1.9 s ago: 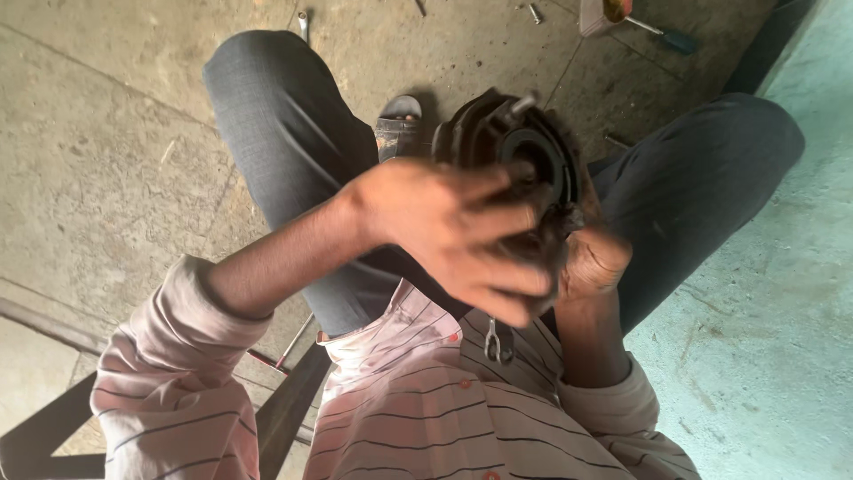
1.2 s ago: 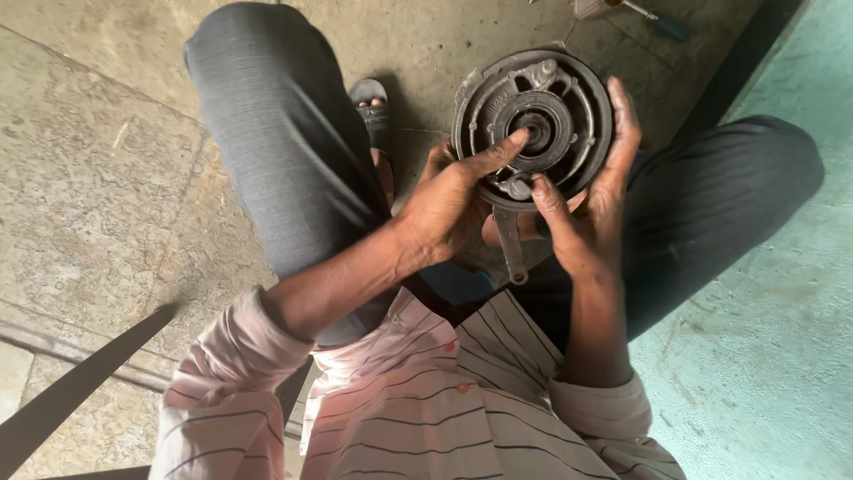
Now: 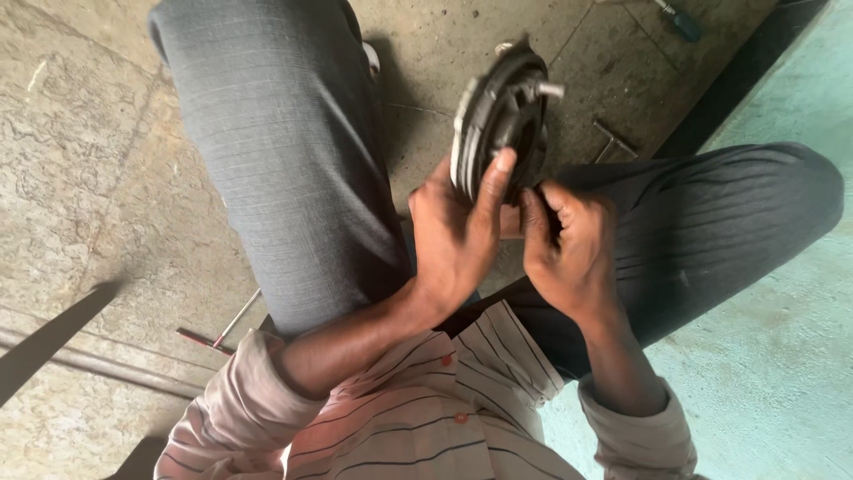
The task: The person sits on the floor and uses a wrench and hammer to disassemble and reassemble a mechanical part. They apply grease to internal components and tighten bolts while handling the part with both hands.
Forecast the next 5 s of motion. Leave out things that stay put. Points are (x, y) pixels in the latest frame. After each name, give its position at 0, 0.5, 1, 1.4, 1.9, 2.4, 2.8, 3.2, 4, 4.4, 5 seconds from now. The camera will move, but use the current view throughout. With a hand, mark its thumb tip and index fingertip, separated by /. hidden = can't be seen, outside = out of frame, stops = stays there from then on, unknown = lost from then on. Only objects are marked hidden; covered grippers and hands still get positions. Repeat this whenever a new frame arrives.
round metal drum brake plate with lever: (503, 123) (496, 126) (520, 122) (506, 120) (505, 130) (538, 139) (532, 122) (507, 115) (522, 119) (513, 124) (488, 111)
left hand: (510, 153)/(505, 154) (500, 163)/(491, 171) (522, 168)/(489, 113) (509, 157)/(497, 134) (511, 168)/(483, 117) (537, 193)/(513, 135) (532, 176)/(501, 115) (505, 164)/(495, 143) (519, 172)/(494, 118) (515, 165)/(501, 133) (478, 122)/(474, 103)
right hand: (529, 193)/(531, 224) (530, 191)/(541, 202) (530, 181)/(527, 216) (530, 185)/(547, 205) (529, 193)/(546, 203) (536, 197)/(542, 205) (516, 187)/(522, 209) (520, 190)/(535, 202) (524, 179)/(519, 219) (510, 183)/(516, 196) (526, 185)/(537, 176)

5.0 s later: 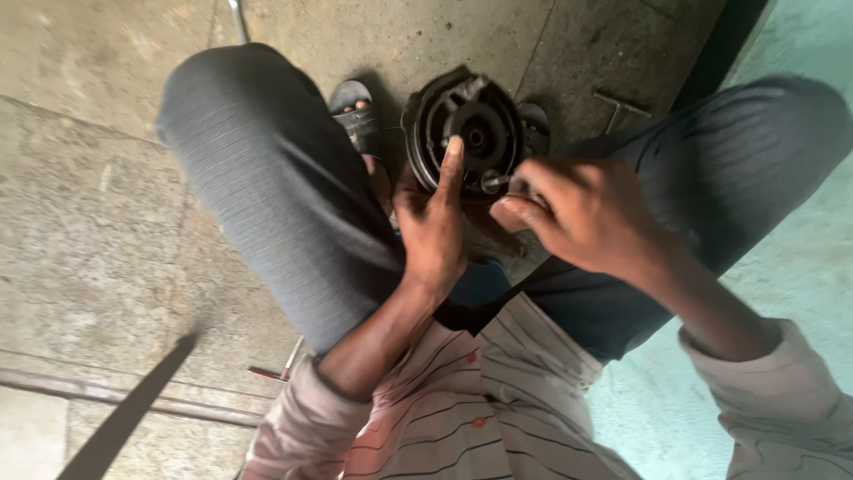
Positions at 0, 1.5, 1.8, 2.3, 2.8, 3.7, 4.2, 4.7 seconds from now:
round metal drum brake plate with lever: (464, 136) (423, 119) (485, 96) (525, 135) (496, 134) (470, 146) (470, 144) (463, 142)
left hand: (453, 149)/(452, 130) (431, 140)/(430, 138) (492, 140)/(466, 104) (524, 196)/(489, 141) (452, 134)/(493, 156) (480, 143)/(490, 155) (487, 146)/(491, 155) (485, 149)/(490, 162)
right hand: (513, 195)/(524, 184) outside (608, 198)/(628, 118) (550, 248)/(578, 197) (620, 255)/(652, 222) (516, 233)/(528, 200) (507, 220)/(524, 190) (452, 237)/(509, 183)

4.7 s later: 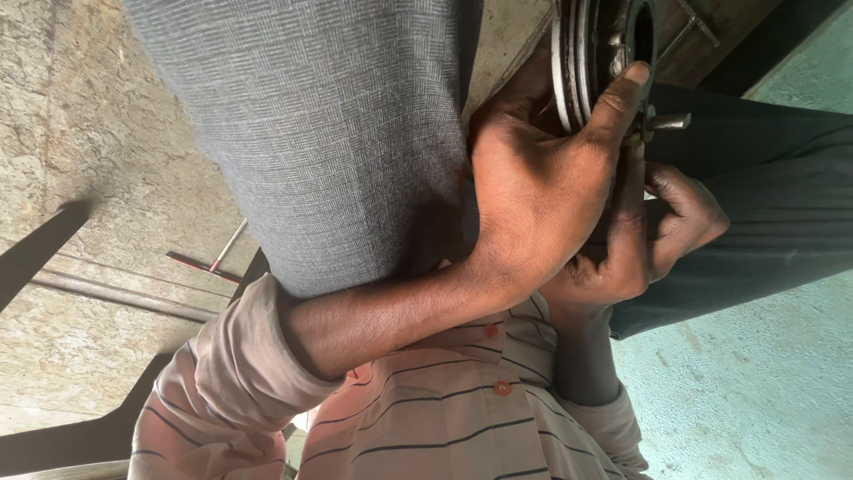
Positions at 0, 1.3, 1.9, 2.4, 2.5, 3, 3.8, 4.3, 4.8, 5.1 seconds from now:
round metal drum brake plate with lever: (602, 60) (603, 55) (602, 44) (604, 55) (602, 53) (601, 36) (601, 45) (598, 47) (589, 21) (626, 61)
left hand: (636, 84)/(631, 104) (626, 88)/(621, 95) (619, 86)/(609, 99) (622, 86)/(616, 87) (622, 90)/(617, 97) (617, 75)/(613, 68) (607, 97)/(610, 90) (604, 97)/(601, 82) (600, 63)/(598, 34) (623, 83)/(610, 58)
right hand: (544, 201)/(632, 141) (547, 227)/(633, 217) (575, 258)/(649, 203) (603, 239)/(674, 245) (584, 226)/(645, 234) (525, 222)/(625, 206) (522, 213)/(635, 217) (592, 213)/(650, 226) (597, 183)/(596, 181) (649, 231)/(707, 172)

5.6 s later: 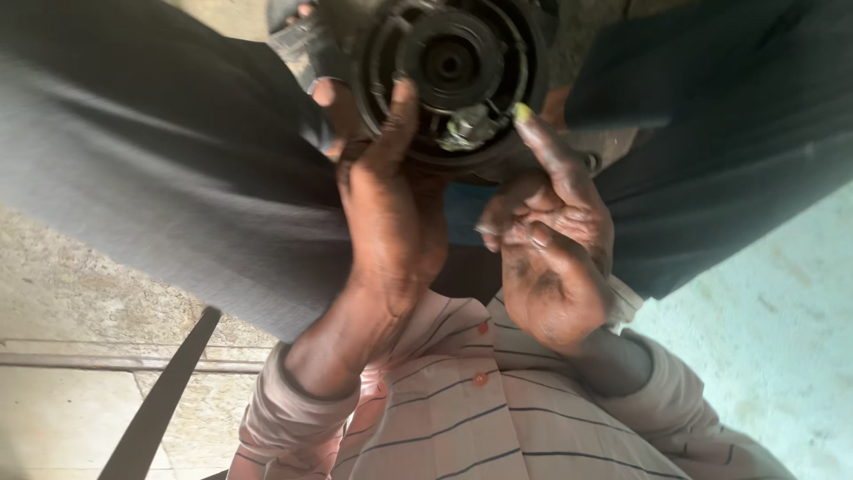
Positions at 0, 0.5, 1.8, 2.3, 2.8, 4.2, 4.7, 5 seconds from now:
round metal drum brake plate with lever: (450, 69) (445, 73) (429, 73) (441, 78) (443, 77) (438, 82) (442, 91) (425, 87)
left hand: (401, 98)/(400, 65) (399, 101)/(389, 71) (398, 100)/(362, 72) (410, 99)/(434, 96) (414, 99)/(428, 80) (427, 113)/(435, 109) (448, 121)/(453, 113) (434, 109)/(437, 94)
right hand: (526, 224)/(529, 135) (474, 225)/(517, 134) (492, 188)/(498, 151) (470, 173)/(457, 132) (522, 168)/(485, 150) (527, 204)/(567, 149) (503, 205)/(503, 182) (513, 200)/(487, 191)

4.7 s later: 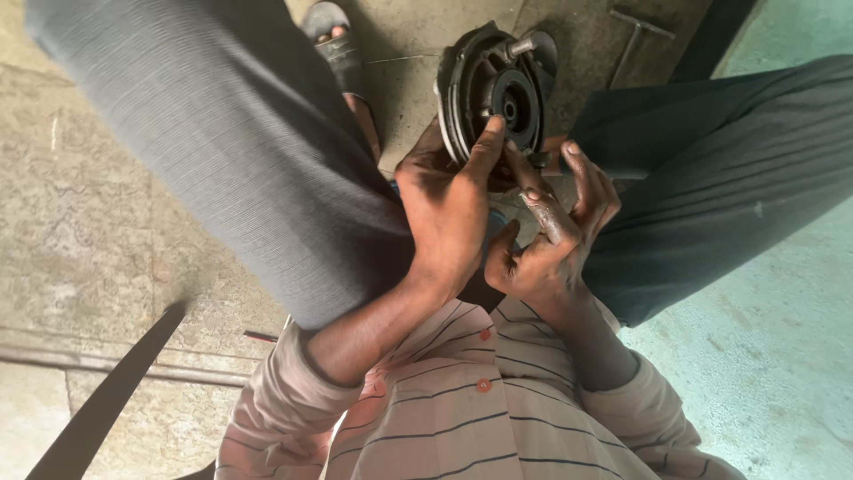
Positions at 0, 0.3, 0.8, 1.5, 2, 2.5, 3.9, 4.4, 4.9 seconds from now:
round metal drum brake plate with lever: (492, 103) (477, 96) (458, 110) (317, 77) (355, 45) (379, 41) (474, 19) (463, 33) (479, 36)
left hand: (494, 129)/(498, 123) (483, 117)/(485, 105) (461, 108)/(465, 93) (311, 99)/(347, 108) (356, 75)/(368, 57) (375, 66)/(376, 39) (449, 75)/(419, 26) (449, 73)/(421, 28) (464, 82)/(424, 32)
right hand: (526, 213)/(542, 186) (531, 211)/(522, 195) (543, 234)/(555, 223) (415, 176)/(400, 156) (411, 178)/(404, 164) (428, 193)/(425, 186) (518, 115)/(492, 146) (494, 110)/(518, 140) (535, 103)/(515, 134)

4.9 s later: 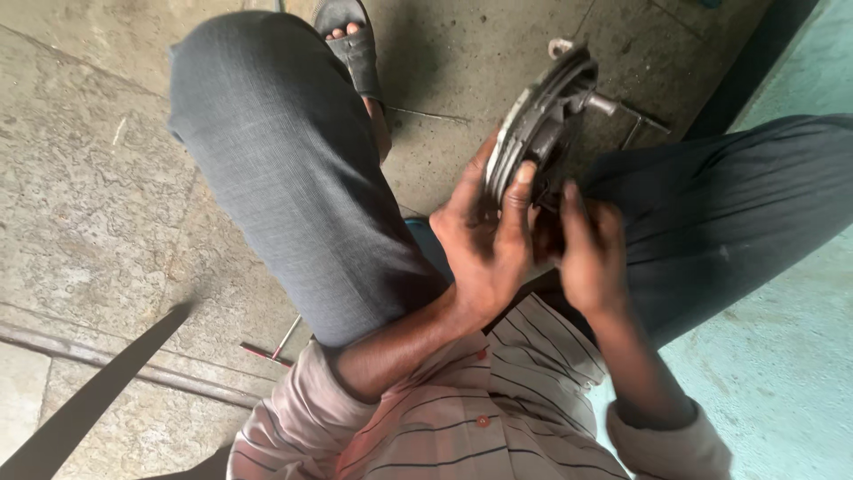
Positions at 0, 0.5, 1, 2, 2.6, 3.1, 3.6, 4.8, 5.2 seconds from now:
round metal drum brake plate with lever: (542, 131) (542, 128) (548, 128) (632, 178) (634, 179) (620, 192) (633, 223) (505, 208) (527, 208)
left hand: (532, 170)/(503, 124) (534, 174)/(507, 131) (533, 167)/(508, 127) (585, 256)/(569, 144) (585, 263)/(557, 137) (569, 278)/(546, 162) (591, 280)/(565, 171) (489, 335)/(528, 234) (488, 326)/(533, 209)
right hand: (575, 186)/(554, 208) (552, 186)/(531, 214) (555, 187)/(527, 211) (600, 275)/(664, 202) (611, 283)/(685, 203) (593, 274)/(629, 219) (605, 282)/(673, 219) (604, 268)/(608, 222) (560, 296)/(575, 253)

